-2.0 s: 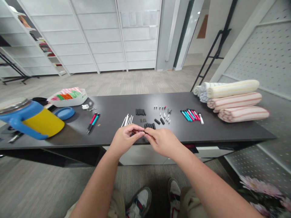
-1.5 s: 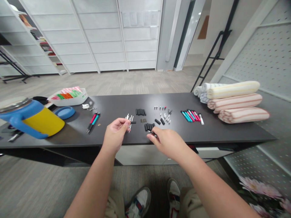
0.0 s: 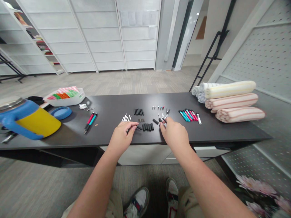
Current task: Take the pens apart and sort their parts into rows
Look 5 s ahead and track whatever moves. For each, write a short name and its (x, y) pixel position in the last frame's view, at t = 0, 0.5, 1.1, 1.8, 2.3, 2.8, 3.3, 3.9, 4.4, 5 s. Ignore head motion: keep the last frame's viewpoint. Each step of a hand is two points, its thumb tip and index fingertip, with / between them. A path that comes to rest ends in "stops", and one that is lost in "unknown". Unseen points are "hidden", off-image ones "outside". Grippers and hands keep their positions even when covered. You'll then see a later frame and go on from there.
black rubber pen grip: (139, 128) (136, 129) (135, 132) (134, 132) (133, 133) (134, 133) (134, 133) (135, 133) (135, 133) hidden
black pen front tube: (163, 122) (162, 121) (160, 122) hidden hidden hidden hidden hidden (159, 125) (143, 126)
black rubber pen grip: (160, 120) (159, 120) (157, 121) (158, 121) (159, 122) (158, 122) (157, 122) (158, 124) (155, 126) (155, 126)
left hand: (136, 126)/(139, 125) (141, 131)/(138, 126) (140, 132)/(141, 130) (141, 132)/(141, 129) (140, 132)/(141, 130) (141, 132)/(141, 130) (141, 132)/(141, 130) (141, 132)/(141, 130) stops
right hand: (163, 124)/(166, 124) (162, 123)/(165, 123) (157, 124)/(163, 123) (157, 124)/(162, 123) (158, 124)/(163, 124) (157, 123)/(162, 124) (156, 124)/(161, 123) (157, 126)/(161, 126) (158, 126)/(160, 129) (144, 130)/(139, 137)

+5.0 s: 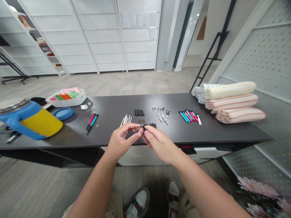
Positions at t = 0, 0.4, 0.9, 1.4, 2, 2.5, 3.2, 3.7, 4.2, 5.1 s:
white pen barrel: hidden hidden (140, 136) (139, 135) (140, 134) (140, 134) (141, 134) (141, 134) (141, 133) (145, 131)
black pen front tube: (143, 127) (140, 129) (136, 128) (134, 129) (136, 128) (136, 129) (137, 129) (137, 127) (137, 128) (120, 121)
left hand: (140, 134)/(140, 127) (140, 133)/(143, 133) (136, 129)/(139, 126) (136, 128)/(137, 129) (137, 128)/(138, 128) (137, 128)/(137, 129) (138, 129)/(137, 130) (139, 129)/(137, 130) (139, 128)/(137, 129) (118, 116)/(117, 113)
right hand: (144, 131)/(139, 137) (142, 131)/(144, 144) (140, 135)/(137, 144) (138, 135)/(135, 141) (140, 132)/(136, 139) (142, 131)/(138, 140) (141, 132)/(140, 139) (141, 131)/(141, 139) (139, 133)/(140, 139) (145, 131)/(143, 137)

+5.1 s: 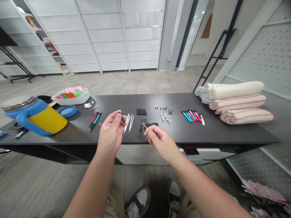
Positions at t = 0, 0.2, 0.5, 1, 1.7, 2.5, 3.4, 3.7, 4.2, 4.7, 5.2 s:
black pen front tube: (123, 119) hidden hidden hidden (151, 113) (150, 112) hidden hidden (147, 112) stops
white ink refill: (145, 126) (158, 122) (166, 117) (167, 115) (168, 115) (169, 115) (168, 115) (166, 115) (164, 114) (163, 115) (156, 122)
left hand: (121, 115)/(119, 112) (131, 114)/(127, 111) (152, 110)/(152, 108) (154, 109)/(152, 109) (150, 105)/(148, 107) (151, 112)/(154, 114) (160, 108)/(161, 107) (169, 111)/(167, 112) (139, 119)/(137, 122) (136, 118)/(135, 121) (159, 121)/(158, 122)
right hand: (148, 130)/(145, 136) (161, 124)/(157, 126) (169, 120)/(165, 121) (170, 119)/(165, 119) (172, 118)/(166, 119) (172, 117)/(166, 119) (171, 117)/(166, 119) (167, 118)/(163, 121) (166, 119)/(161, 122) (166, 119)/(161, 122) (158, 126)/(156, 130)

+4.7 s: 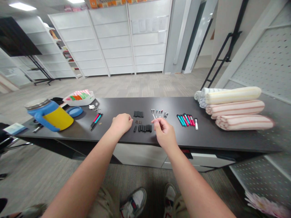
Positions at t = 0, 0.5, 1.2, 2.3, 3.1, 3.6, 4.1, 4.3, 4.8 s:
white pen barrel: hidden hidden hidden hidden (146, 128) (149, 132) (149, 124) (147, 121) (145, 118)
white ink refill: (154, 117) (146, 124) (116, 120) hidden hidden hidden hidden hidden hidden
left hand: (132, 120)/(131, 122) (147, 123)/(147, 124) (112, 125)/(116, 125) unknown
right hand: (155, 122)/(152, 124) (148, 128)/(146, 131) (148, 128)/(147, 131) unknown

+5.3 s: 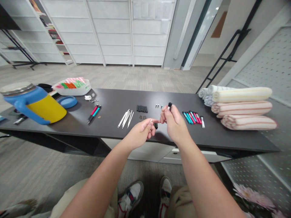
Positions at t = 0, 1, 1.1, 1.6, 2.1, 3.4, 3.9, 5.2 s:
white pen barrel: (169, 108) (183, 118) (180, 120) (177, 117) (199, 110) (207, 123) stops
teal pen: (95, 114) (95, 114) (95, 114) (95, 114) (95, 114) (95, 114) (98, 110) (134, 126)
left hand: (154, 122)/(160, 124) (152, 125)/(152, 127) (153, 127)/(153, 129) (153, 127)/(155, 127) (165, 125)/(163, 125) (166, 121)/(161, 121) (100, 113)/(98, 111) (130, 126)/(129, 123)
right hand: (165, 109)/(161, 112) (177, 120)/(178, 123) (177, 121)/(178, 124) (173, 118)/(175, 120) (199, 110)/(199, 109) (208, 120)/(208, 121) (214, 113)/(212, 114) (153, 133)/(152, 129)

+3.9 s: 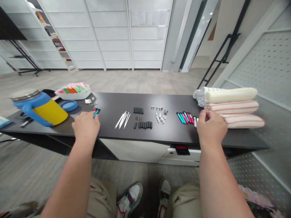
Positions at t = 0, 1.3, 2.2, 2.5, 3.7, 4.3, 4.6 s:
teal pen: (96, 113) (129, 126) (124, 128) (123, 129) (136, 136) (137, 135) (137, 141)
left hand: (98, 115)/(97, 113) (125, 126)/(124, 123) (120, 121)/(121, 121) (119, 120)/(121, 121) (130, 124)/(132, 125) (131, 124)/(132, 125) (133, 129)/(135, 130)
right hand: (204, 113)/(203, 114) (146, 132)/(145, 129) unknown

